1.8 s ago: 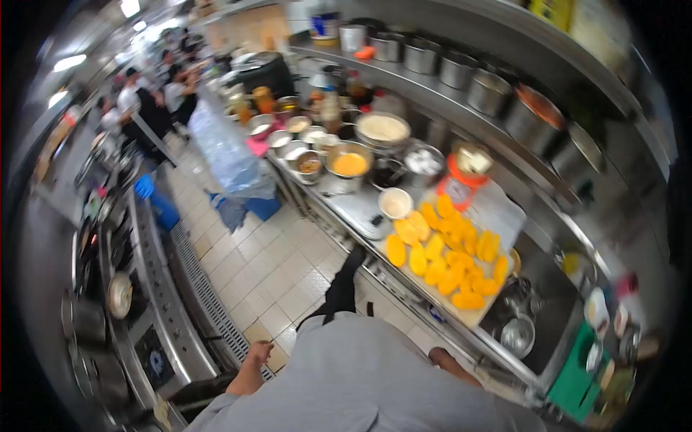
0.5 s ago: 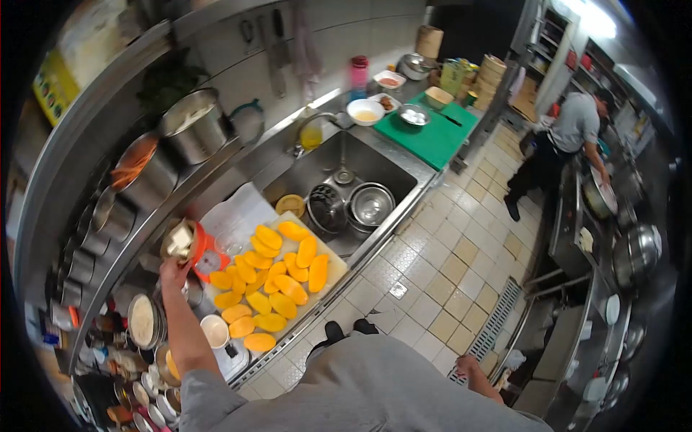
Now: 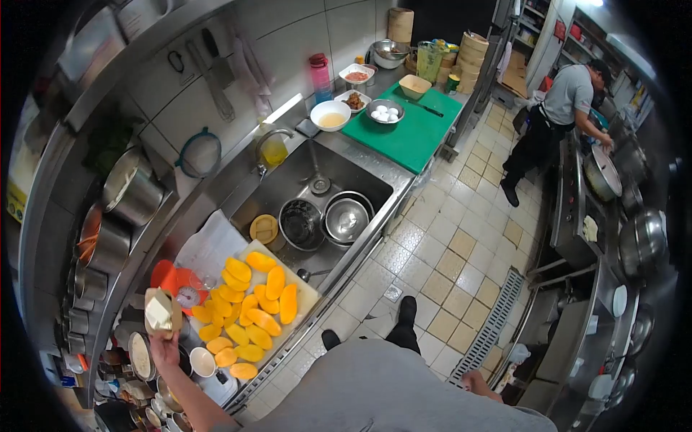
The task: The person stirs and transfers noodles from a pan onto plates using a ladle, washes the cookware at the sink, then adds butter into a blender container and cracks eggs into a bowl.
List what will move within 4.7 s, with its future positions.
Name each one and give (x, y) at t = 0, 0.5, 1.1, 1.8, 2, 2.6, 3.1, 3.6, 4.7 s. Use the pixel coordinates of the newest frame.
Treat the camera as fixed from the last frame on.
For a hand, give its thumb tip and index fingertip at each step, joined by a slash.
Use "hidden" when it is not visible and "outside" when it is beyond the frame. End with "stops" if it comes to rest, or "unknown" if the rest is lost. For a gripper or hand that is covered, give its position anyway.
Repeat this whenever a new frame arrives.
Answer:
beige square bowl: (161, 314) (242, 288) (311, 179) (402, 154) (401, 155) (391, 170) (388, 122) (412, 52) (436, 39)
block of butter: (159, 312) (236, 289) (296, 196) (387, 184) (385, 186) (369, 206) (364, 161) (393, 75) (430, 92)
clear blender jar: (429, 62) (429, 62) (429, 62) (429, 62) (430, 61) (426, 43) (442, 60) (429, 89) (425, 90)
left hand: (163, 331)/(155, 320) (249, 304)/(233, 291) (330, 180)/(306, 178) (428, 154)/(400, 165) (427, 157)/(399, 166) (413, 177)/(388, 185) (397, 129)/(379, 130) (415, 56)/(394, 50) (434, 59)/(420, 41)
right hand: (460, 377)/(460, 377) (477, 201)/(474, 199) (455, 98)/(457, 95) (405, 50)/(411, 55) (410, 54)/(413, 60) (414, 48)/(412, 53) (465, 59)/(467, 66) (452, 85)/(450, 91) (452, 86)/(451, 95)

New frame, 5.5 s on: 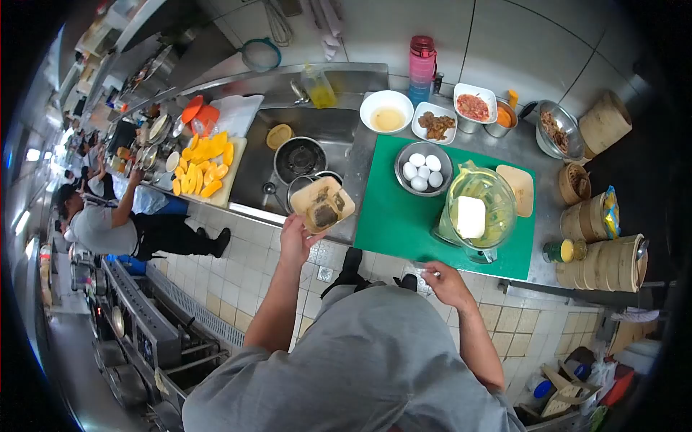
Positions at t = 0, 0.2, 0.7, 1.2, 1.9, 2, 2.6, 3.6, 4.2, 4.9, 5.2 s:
beige square bowl: (322, 205) (341, 186) (372, 219) stops
white egg: (418, 184) (418, 184) (426, 176) (403, 184) (208, 190) (177, 186) hidden hidden hidden (258, 209) (287, 210)
white egg: hidden hidden hidden hidden hidden hidden hidden hidden hidden (412, 155) (390, 185)
left hand: (303, 214)/(306, 211) (316, 188)/(320, 185) (351, 208)/(355, 205) (403, 155)/(407, 160) (213, 190)/(218, 178) (178, 185)/(184, 166) (139, 151)/(147, 141) (144, 192)/(152, 180) (159, 173)/(168, 161) (261, 200)/(268, 199) (341, 220)/(339, 220)
right hand: (423, 276)/(427, 267) (398, 219)/(407, 210) (414, 176)/(424, 173) (390, 188)/(411, 179) (275, 132)/(290, 130) (273, 121)/(289, 121) (335, 121)/(334, 124) (288, 175)/(295, 171) (278, 163)/(282, 155) (415, 160)/(418, 154) (387, 194)/(395, 178)

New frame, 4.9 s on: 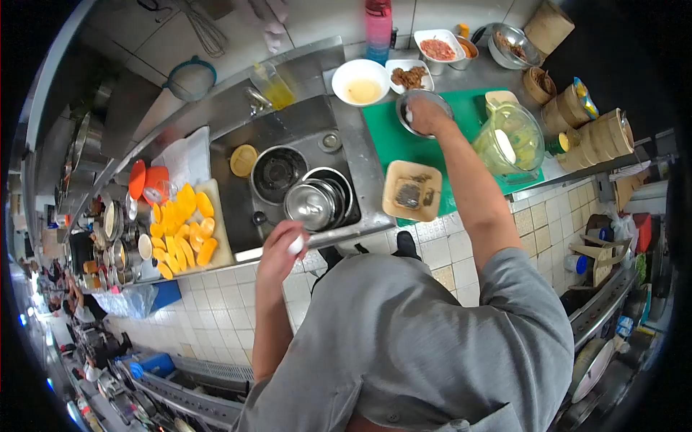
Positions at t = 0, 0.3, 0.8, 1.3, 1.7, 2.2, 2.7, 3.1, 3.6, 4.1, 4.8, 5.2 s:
white egg: (294, 244) (333, 227) (401, 196) (427, 196) (414, 191) (421, 207) (421, 200) (419, 199) (421, 186) (431, 174) (500, 249) hidden
white egg: (410, 114) (431, 149) (488, 247) (469, 204) (446, 190) (432, 212) (459, 204) (457, 194) (441, 195) (453, 186) hidden hidden
left hand: (295, 231)/(301, 226) (385, 207)/(377, 208) (405, 206)/(400, 182) (429, 207)/(427, 185) (416, 200)/(414, 181) (414, 210)/(424, 200) (422, 212)/(419, 187) (423, 210)/(419, 188) (416, 195)/(417, 175) (426, 184)/(419, 166) (380, 177)/(378, 166) (395, 158)/(391, 142)
right hand: (417, 118)/(414, 111) (433, 159)/(432, 139) (487, 254)/(487, 239) (464, 213)/(475, 193) (449, 194)/(446, 177) (429, 221)/(429, 199) (458, 215)/(460, 189) (455, 206)/(460, 183) (428, 196)/(428, 179) (441, 187)/(444, 167) (495, 239)/(497, 245) (470, 202)/(465, 204)

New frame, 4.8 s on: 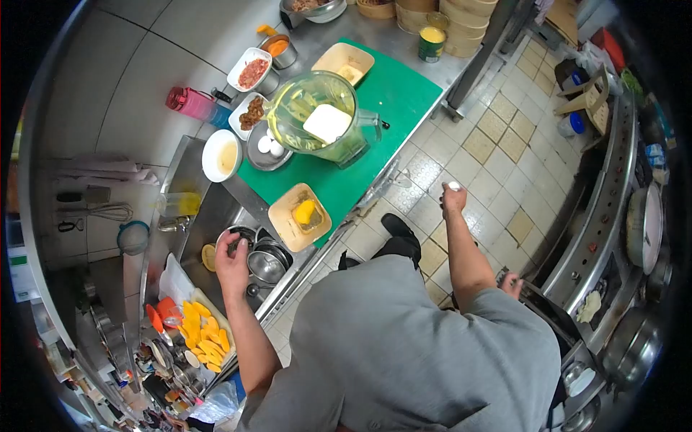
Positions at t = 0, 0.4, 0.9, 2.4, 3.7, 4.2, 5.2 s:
white egg: hidden hidden (262, 144) (275, 221) (450, 184) hidden hidden
white egg: (280, 145) (280, 145) (280, 145) (280, 145) (280, 149) (280, 172) (282, 229)
left hand: (243, 242)/(238, 234) (253, 212)/(245, 202) (278, 159)/(272, 148) (274, 232)/(269, 219) (279, 156)/(276, 144) (288, 143)/(283, 130) (283, 242)/(273, 224)
right hand: (441, 182)/(450, 184) (395, 164)/(394, 168) (454, 213)/(455, 212) (280, 229)/(274, 213) (437, 187)/(449, 181) (391, 170)/(401, 167) (298, 231)/(290, 204)

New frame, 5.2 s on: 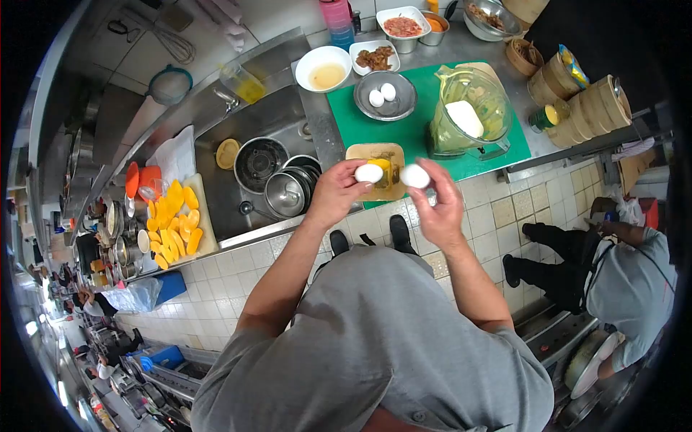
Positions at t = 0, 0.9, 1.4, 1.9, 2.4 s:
white egg: (414, 176) (383, 181) (393, 168) (431, 183) hidden
white egg: (369, 173) (366, 172) (368, 158) (417, 165) (488, 217)
left hand: (369, 185)/(367, 163) (365, 179)/(366, 166) (356, 166)/(352, 149) (380, 134)/(381, 117) (391, 105)/(387, 88)
right hand: (412, 186)/(423, 159) (372, 180)/(373, 160) (387, 168)/(387, 153) (413, 176)/(419, 159) (486, 211)/(489, 216)

